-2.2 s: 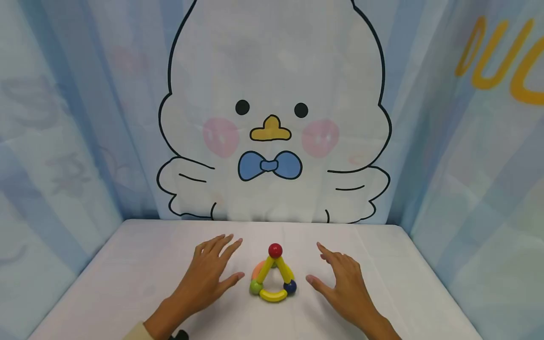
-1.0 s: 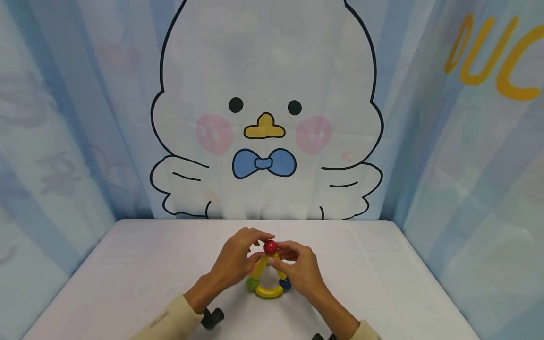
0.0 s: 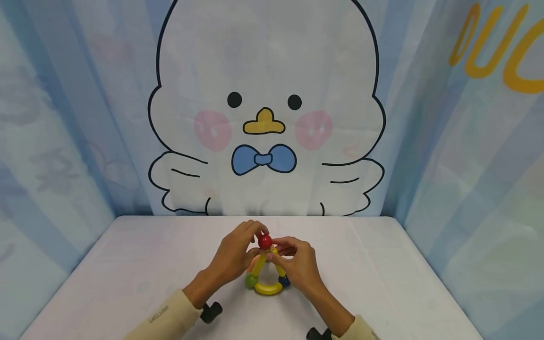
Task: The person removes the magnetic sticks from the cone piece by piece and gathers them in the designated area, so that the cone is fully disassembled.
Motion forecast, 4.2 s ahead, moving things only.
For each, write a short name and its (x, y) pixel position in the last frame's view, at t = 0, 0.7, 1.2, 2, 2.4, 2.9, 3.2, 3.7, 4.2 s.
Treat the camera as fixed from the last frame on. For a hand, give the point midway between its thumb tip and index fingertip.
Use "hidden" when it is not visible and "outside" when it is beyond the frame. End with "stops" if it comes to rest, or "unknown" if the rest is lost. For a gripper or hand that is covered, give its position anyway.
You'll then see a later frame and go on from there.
red magnetic ball: (265, 242) (243, 241) (226, 242) (217, 245) (217, 247) (215, 248) (210, 248) stops
left hand: (268, 242) (246, 242) (229, 243) (219, 246) (220, 249) (220, 247) (221, 243) (236, 249) (262, 256)

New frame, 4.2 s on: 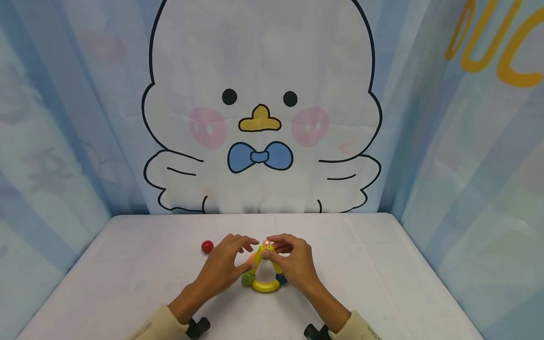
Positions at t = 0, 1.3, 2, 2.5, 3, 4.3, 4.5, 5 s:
straight yellow magnetic stick: (257, 261) (253, 259) (241, 263) (232, 269) (227, 275) (228, 291) stops
left hand: (259, 254) (261, 250) (244, 254) (232, 263) (222, 273) (244, 260) (256, 252) (265, 246)

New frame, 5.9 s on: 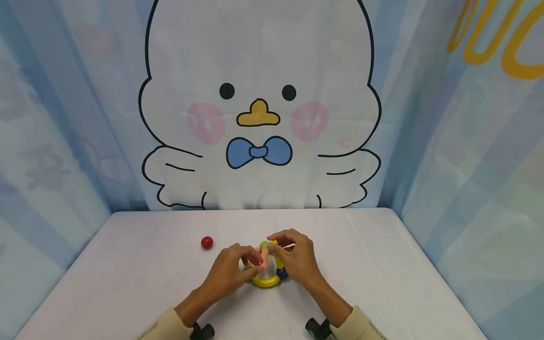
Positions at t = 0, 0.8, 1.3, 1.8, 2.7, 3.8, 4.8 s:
straight yellow magnetic stick: (279, 258) (279, 259) (282, 258) (288, 258) (306, 268) (303, 274) (309, 273)
left hand: (263, 264) (269, 275) (270, 275) (270, 275) (269, 276) (259, 271) (239, 279)
right hand: (270, 241) (270, 242) (275, 244) (287, 245) (313, 263) (301, 268) (257, 269)

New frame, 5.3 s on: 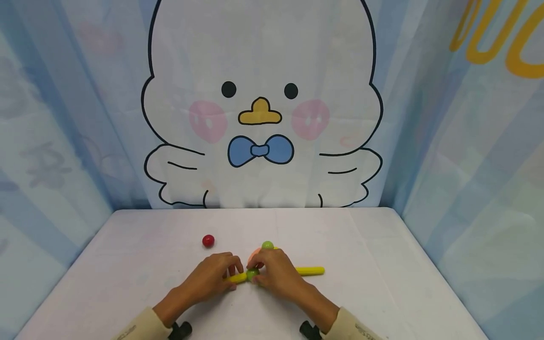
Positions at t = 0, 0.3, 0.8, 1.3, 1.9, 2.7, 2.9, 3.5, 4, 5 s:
straight yellow magnetic stick: (234, 279) (233, 279) (225, 278) (203, 272) (196, 269) stops
straight pink magnetic stick: (269, 266) (269, 266) (269, 266) (269, 266) (269, 266) (269, 266) (269, 266) (269, 266) (270, 267) (254, 257)
left hand: (242, 280) (241, 281) (232, 280) (212, 273) (204, 270) (212, 269) (224, 269) (257, 272) (274, 275) (249, 260)
right hand: (252, 274) (252, 273) (252, 273) (252, 273) (252, 273) (252, 269) (256, 260) (268, 245) stops

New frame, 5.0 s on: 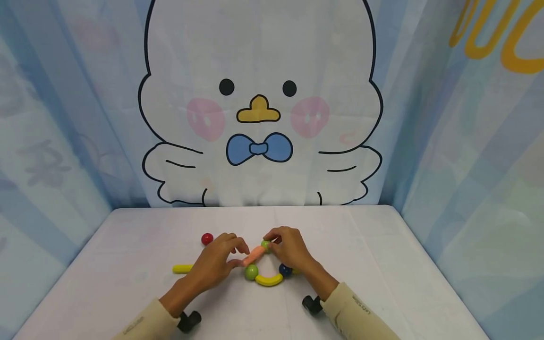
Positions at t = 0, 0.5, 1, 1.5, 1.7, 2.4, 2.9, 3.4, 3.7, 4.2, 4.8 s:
straight pink magnetic stick: (253, 256) (253, 256) (249, 255) (247, 256) (242, 258) (219, 267) (207, 273) (193, 281) (186, 283) (181, 286) (180, 288)
left hand: (248, 258) (255, 260) (251, 255) (246, 257) (240, 259) (221, 268) (209, 274) (194, 282) (186, 284) (181, 287) (182, 288)

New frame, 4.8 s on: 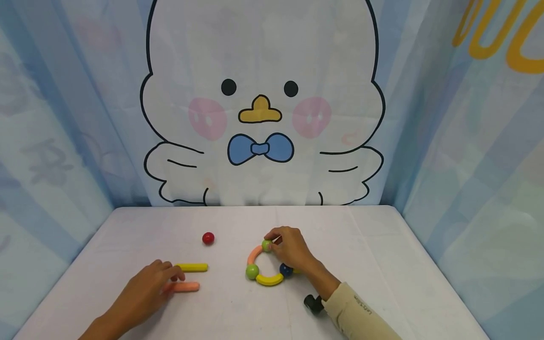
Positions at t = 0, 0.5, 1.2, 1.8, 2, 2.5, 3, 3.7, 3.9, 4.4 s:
straight yellow magnetic stick: (297, 272) (297, 272) (297, 272) (297, 272) (307, 269) (307, 269) (307, 271) (327, 266) (337, 260) (353, 258)
left hand: (183, 288) (208, 279) (255, 277) (286, 270) (290, 268) stops
right hand: (268, 242) (272, 240) (288, 250) (297, 263) (299, 267) (299, 270) (300, 274) (321, 266) (331, 261) (347, 257)

